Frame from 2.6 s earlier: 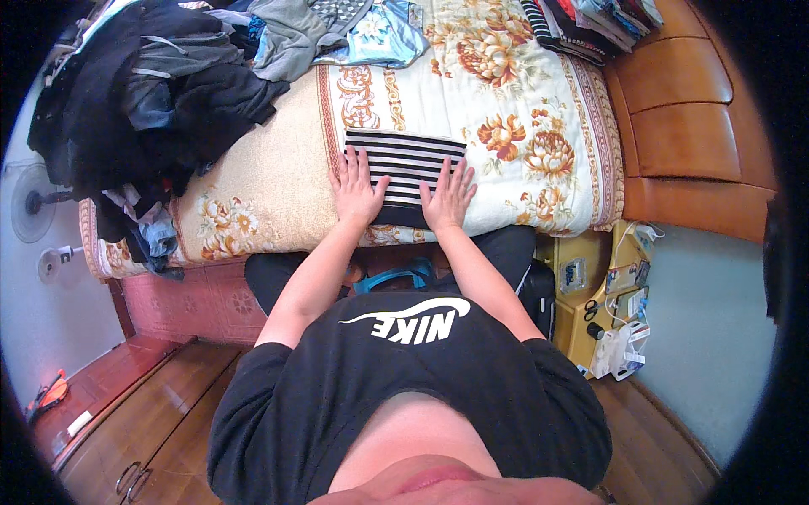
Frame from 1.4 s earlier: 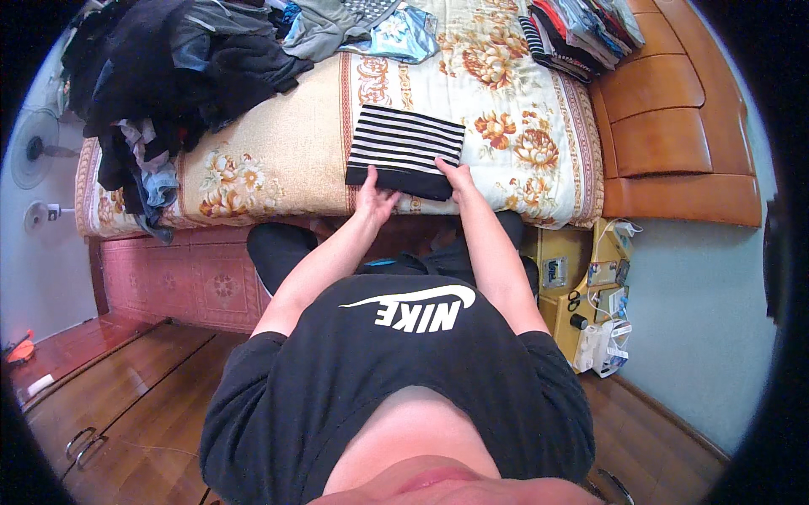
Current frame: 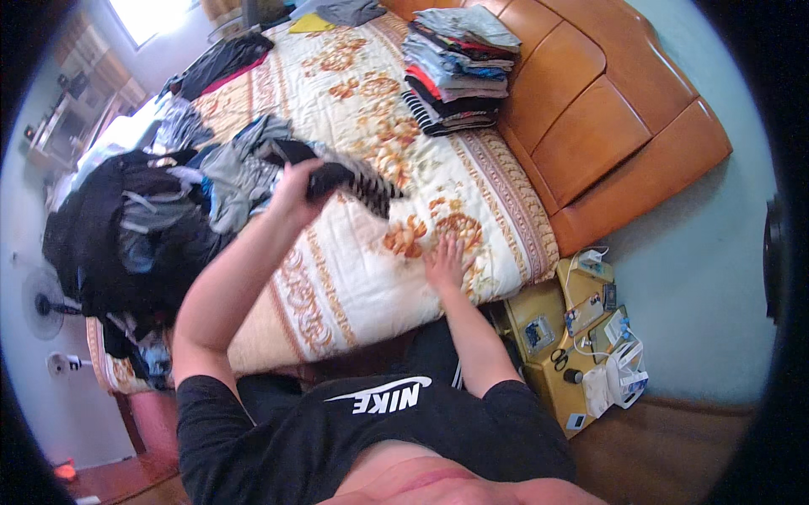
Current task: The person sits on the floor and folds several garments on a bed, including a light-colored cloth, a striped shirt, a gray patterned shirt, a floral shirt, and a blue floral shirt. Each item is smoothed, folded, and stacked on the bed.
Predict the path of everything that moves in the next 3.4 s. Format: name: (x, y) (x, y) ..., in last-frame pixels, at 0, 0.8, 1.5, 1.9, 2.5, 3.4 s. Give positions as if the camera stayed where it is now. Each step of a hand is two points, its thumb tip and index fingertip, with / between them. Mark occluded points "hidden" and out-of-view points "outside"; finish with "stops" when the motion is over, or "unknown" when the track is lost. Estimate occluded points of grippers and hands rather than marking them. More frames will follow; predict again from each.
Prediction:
black and white striped shirt: (348, 178) (469, 40) (481, 25) stops
gray patterned long-sleeve shirt: (247, 170) (247, 170) (247, 171) (256, 215) (316, 264) (324, 297)
left hand: (319, 159)/(314, 157) (446, 19)/(447, 23) (245, 203)/(243, 200) (267, 273)/(267, 263) (278, 264)/(275, 240) (268, 375)/(264, 363)
right hand: (426, 254)/(445, 234) (432, 272)/(439, 251) (447, 260)/(450, 242) (447, 258)/(451, 242) (357, 319)/(362, 295) (421, 331)/(424, 328)

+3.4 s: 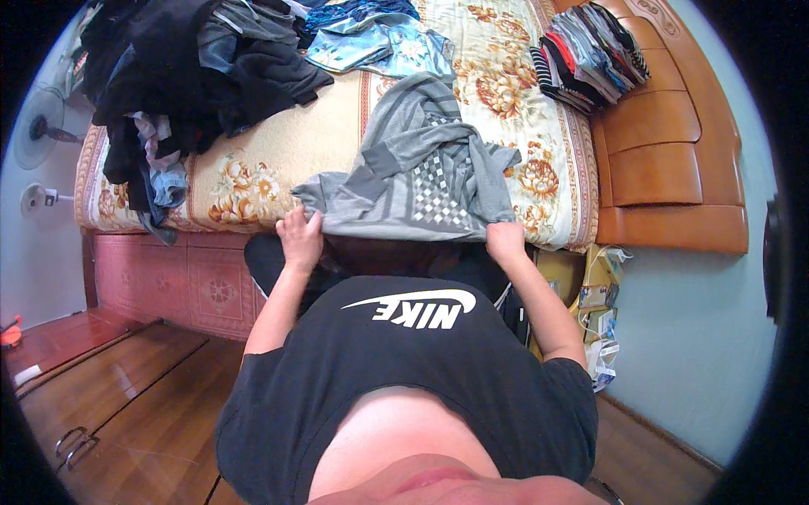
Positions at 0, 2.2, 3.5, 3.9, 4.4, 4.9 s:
gray patterned long-sleeve shirt: (415, 170) outside (383, 134) (372, 131) (361, 116) (361, 136)

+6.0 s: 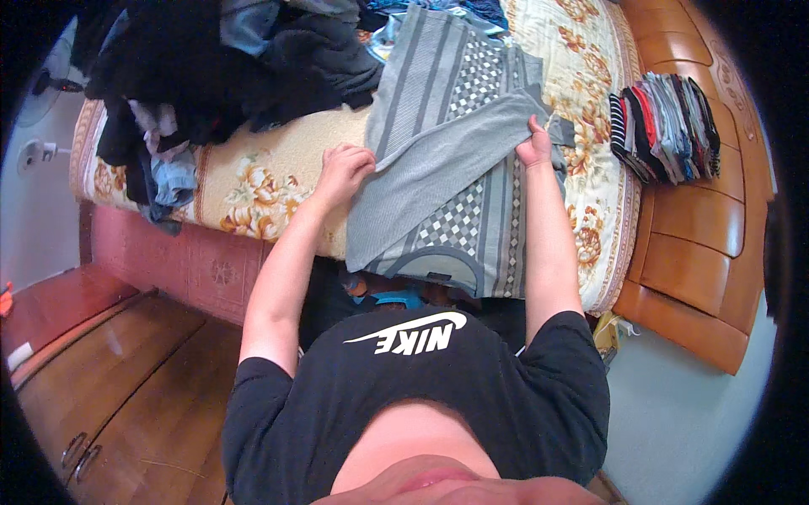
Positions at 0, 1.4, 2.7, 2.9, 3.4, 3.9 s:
left hand: (371, 168)/(371, 165) (352, 143)/(347, 138) (463, 43)/(466, 48) (440, 47)/(436, 47) (414, 65)/(395, 54) (392, 81)/(374, 58)
right hand: (531, 112)/(518, 106) (572, 168)/(562, 161) (526, 213)/(527, 212) (527, 202)/(531, 206) (525, 203)/(528, 207) (538, 123)/(545, 125)

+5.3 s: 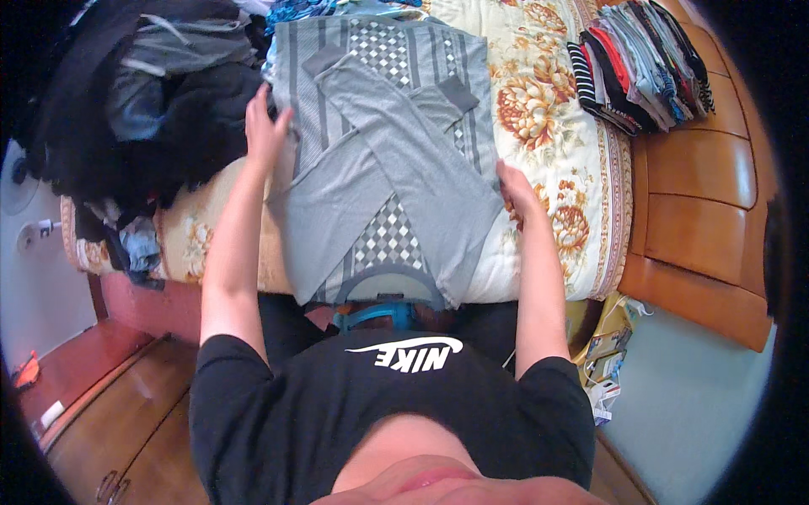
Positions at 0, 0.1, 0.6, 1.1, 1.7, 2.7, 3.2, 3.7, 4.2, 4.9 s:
gray patterned long-sleeve shirt: (386, 162) (389, 164) (384, 175) (385, 177) (389, 182) (384, 182) (384, 190) (381, 173) stops
left hand: (292, 114)/(263, 90) (283, 177)/(251, 155) (289, 265)/(292, 241) (293, 279)/(307, 261) (299, 278)/(313, 261) (296, 276)/(313, 256) (297, 288)/(310, 272) (294, 218)/(302, 214) (296, 228)/(284, 217) (354, 187)/(350, 176)
right hand: (492, 170)/(491, 176) (488, 196)/(488, 202) (478, 261)/(473, 242) (466, 262)/(460, 259) (468, 281)/(462, 275) (488, 260)/(497, 238) (479, 283)/(470, 274) (484, 213)/(478, 209) (474, 227)/(486, 231) (427, 147)/(423, 138)

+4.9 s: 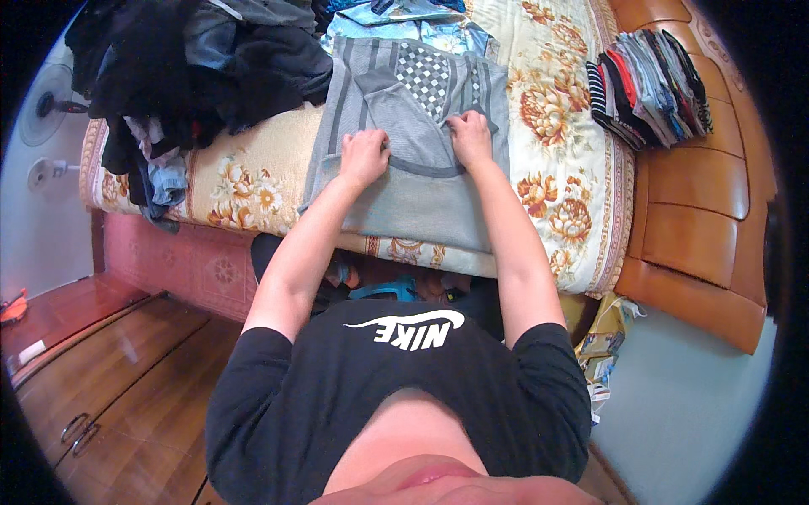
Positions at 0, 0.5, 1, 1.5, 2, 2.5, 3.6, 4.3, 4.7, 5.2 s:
gray patterned long-sleeve shirt: (411, 145) (410, 147) (411, 144) (415, 147) (415, 150) (411, 145) (411, 138) (416, 138) (406, 219) (414, 177)
left hand: (387, 153)/(384, 143) (382, 153)/(376, 158) (341, 80)/(322, 65) (331, 41)/(326, 47) (339, 58)/(330, 46) (325, 116)/(309, 96) (330, 126)/(319, 125) (318, 196)/(328, 180) (303, 290)/(312, 281) (306, 134)/(305, 131)
right hand: (453, 130)/(451, 122) (438, 122)/(444, 114) (502, 99)/(523, 101) (517, 82)/(521, 92) (510, 122)/(507, 123) (505, 140)/(504, 144) (500, 153)/(506, 150) (499, 223)/(492, 205) (498, 307)/(490, 291) (522, 173)/(521, 168)

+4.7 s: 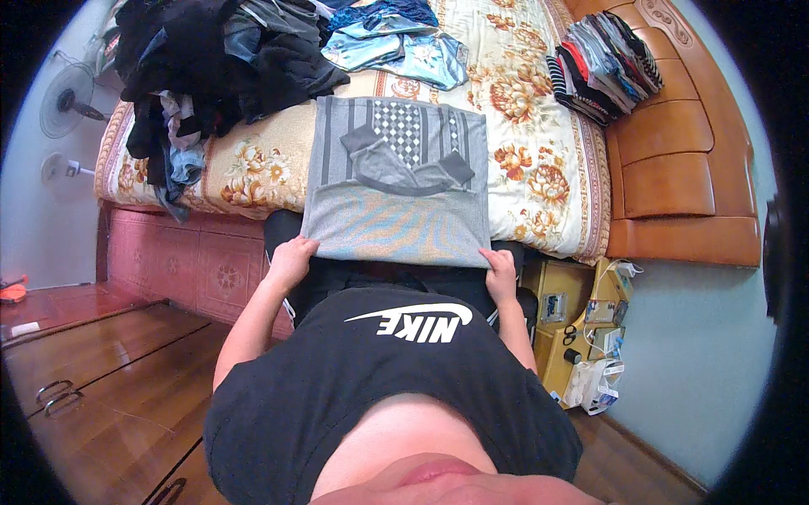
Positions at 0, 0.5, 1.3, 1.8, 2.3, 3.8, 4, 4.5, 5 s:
gray patterned long-sleeve shirt: (398, 183) (403, 151) (398, 148) (399, 165) (400, 179) (445, 178) (444, 177) (441, 179) (437, 183)
left hand: (305, 254)/(315, 246) (313, 117)/(312, 116) (321, 108)/(305, 111) (307, 165)/(300, 175) (329, 155)/(313, 157) (467, 198)/(464, 178) (407, 187)/(391, 177) (418, 194)/(393, 176) (417, 138)/(394, 133)
right hand: (493, 266)/(483, 249) (498, 145)/(496, 142) (481, 130)/(494, 137) (487, 171)/(492, 177) (414, 177)/(424, 149) (479, 164)/(476, 157) (481, 161)/(479, 152) (481, 197)/(487, 200) (478, 148)/(488, 152)

